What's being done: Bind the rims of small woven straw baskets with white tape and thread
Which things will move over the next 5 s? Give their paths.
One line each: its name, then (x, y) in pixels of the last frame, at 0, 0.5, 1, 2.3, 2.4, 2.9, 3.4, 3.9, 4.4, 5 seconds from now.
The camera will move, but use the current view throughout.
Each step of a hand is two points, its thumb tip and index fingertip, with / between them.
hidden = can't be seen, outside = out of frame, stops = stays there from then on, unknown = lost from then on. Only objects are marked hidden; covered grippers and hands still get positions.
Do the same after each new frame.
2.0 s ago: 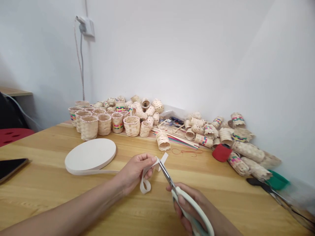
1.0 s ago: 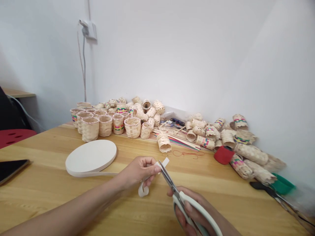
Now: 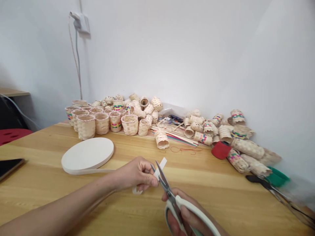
white-handled scissors: (177, 205) (230, 171) (223, 171) stops
short strip of white tape: (162, 164) (160, 169) (160, 169) (176, 172) (175, 171) (177, 172) stops
woven straw basket with bound rim: (86, 127) (86, 127) (86, 127) (86, 127) (26, 152) (48, 131) (85, 126) (85, 130) (95, 131) (40, 113)
left hand: (162, 185)/(153, 186) (157, 160)/(150, 168) (156, 154)/(151, 165) (61, 128)/(62, 121) (50, 141)/(49, 131) (56, 126)/(58, 129) (83, 114)/(82, 112) (111, 136)/(120, 130) (97, 127)/(93, 122) (29, 105)/(26, 110)
right hand: (178, 206)/(159, 203) (227, 170)/(221, 162) (172, 168)/(168, 149) (180, 157)/(179, 161) (179, 157)/(178, 161) (183, 160)/(182, 161) (181, 160)/(181, 161) (181, 160)/(182, 162) (180, 160)/(180, 163) (180, 161)/(180, 165)

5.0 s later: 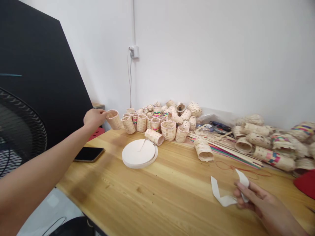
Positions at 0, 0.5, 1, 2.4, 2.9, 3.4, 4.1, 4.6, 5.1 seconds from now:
short strip of white tape: (229, 200) (231, 200) (231, 201) (236, 200) (235, 200) stops
woven straw basket with bound rim: (114, 119) (118, 128) (120, 131) stops
woven straw basket with bound rim: (154, 137) (154, 137) (154, 137) (141, 127) stops
left hand: (109, 114)/(107, 117) (116, 126)/(113, 126) (148, 137)/(152, 132) (140, 124)/(138, 121) (144, 139)/(141, 137) (141, 140)/(140, 137) (134, 142)/(133, 140) (136, 142)/(136, 140) (133, 143)/(135, 143)
right hand: (235, 184)/(233, 189) (237, 186)/(234, 186) (237, 183)/(235, 188) (244, 181)/(242, 184) (243, 181)/(242, 184) (244, 182)/(242, 184) (243, 182)/(242, 185) (241, 183)/(240, 186) (241, 183)/(240, 185)

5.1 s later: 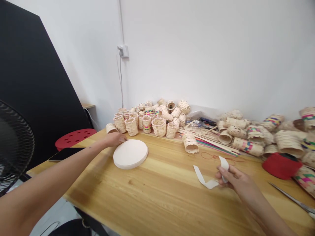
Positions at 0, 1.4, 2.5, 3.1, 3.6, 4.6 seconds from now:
large roll of white tape: (130, 153) (131, 153) (131, 153) (129, 145) (132, 143) (130, 145)
short strip of white tape: (212, 184) (212, 186) (211, 186) (212, 185) (274, 174) (228, 155)
woven straw basket with ragged rim: (190, 143) (190, 143) (190, 143) (190, 143) (190, 143) (205, 173)
left hand: (125, 141)/(127, 141) (114, 147)/(113, 153) (113, 160)/(119, 155) (130, 157)/(126, 155) (142, 152)/(140, 147) (205, 166)/(210, 161)
right hand: (217, 167)/(217, 170) (214, 169)/(215, 171) (214, 170)/(214, 171) (216, 168)/(216, 172) (286, 151)/(269, 158) (228, 156)/(221, 161)

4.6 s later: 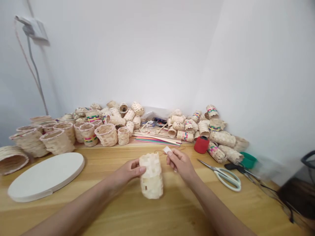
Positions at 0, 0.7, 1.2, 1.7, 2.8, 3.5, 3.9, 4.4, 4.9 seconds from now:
white-handled scissors: (222, 175) (222, 175) (222, 175) (222, 175) (224, 177) (168, 172) (165, 177) (165, 179) (165, 180)
short strip of white tape: (167, 151) (162, 168) (162, 160) (165, 177) stops
woven straw basket with ragged rim: (151, 176) (148, 181) (144, 176) (134, 161) (131, 159) (138, 169) (141, 172) stops
left hand: (149, 170)/(157, 161) (144, 183)/(151, 158) (142, 170)/(149, 159) (130, 152)/(143, 152) (125, 149)/(138, 150) (135, 168)/(144, 153) (138, 173)/(147, 154) (137, 174)/(146, 154) (137, 176)/(146, 154)
right hand: (168, 151)/(165, 157) (157, 171)/(157, 168) (164, 157)/(162, 159) (174, 154)/(171, 148) (226, 175)/(219, 164) (165, 177)/(163, 160) (163, 185)/(159, 166) (161, 190)/(158, 171) (160, 191)/(158, 173)

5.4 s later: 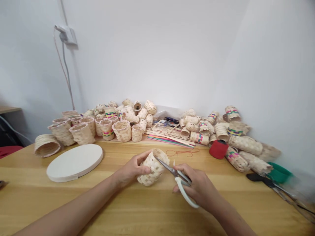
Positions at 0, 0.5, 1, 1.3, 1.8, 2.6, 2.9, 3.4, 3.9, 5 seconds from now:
white-handled scissors: (179, 179) (191, 166) (193, 167) (189, 177) (191, 172) (187, 174) (185, 175) (183, 176) (182, 178) (183, 174)
woven straw basket with ragged rim: (153, 167) (157, 166) (156, 178) (159, 188) (165, 180) (155, 164) (158, 168) (157, 167) (157, 166) (154, 159)
left hand: (151, 171)/(158, 150) (158, 178)/(160, 152) (154, 163)/(163, 158) (159, 168)/(171, 168) (167, 189)/(164, 157) (156, 168)/(157, 148) (157, 175)/(160, 152) (157, 175)/(158, 152) (156, 174)/(159, 151) (156, 169)/(154, 146)
right hand: (175, 184)/(173, 172) (183, 163)/(184, 156) (182, 168)/(184, 155) (177, 181)/(176, 163) (181, 173)/(183, 156) (180, 181)/(179, 166) (178, 184)/(177, 167) (178, 185)/(176, 169) (175, 186)/(177, 172) (177, 180)/(178, 168)

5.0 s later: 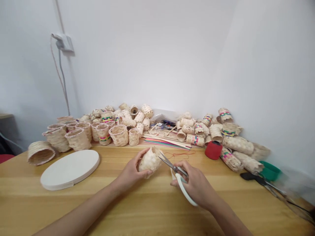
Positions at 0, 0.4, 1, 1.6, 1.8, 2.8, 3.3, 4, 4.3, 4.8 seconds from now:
white-handled scissors: (178, 176) (175, 178) (175, 178) (190, 164) (184, 168) (180, 173) (184, 171) (177, 178) stops
woven straw basket with ragged rim: (150, 163) (155, 166) (155, 166) (157, 175) (158, 178) (154, 176) (149, 176) stops
left hand: (152, 172)/(150, 149) (154, 177)/(155, 153) (153, 177)/(154, 154) (150, 181)/(158, 158) (151, 181)/(161, 161) (155, 172)/(160, 161) (146, 163)/(154, 158) stops
right hand: (173, 182)/(174, 171) (170, 184)/(171, 174) (170, 183)/(171, 175) (183, 161)/(183, 154) (178, 170)/(177, 157) (172, 176)/(173, 161) (176, 176)/(177, 161) (172, 185)/(170, 168) (171, 186)/(170, 169) (169, 190)/(168, 172)

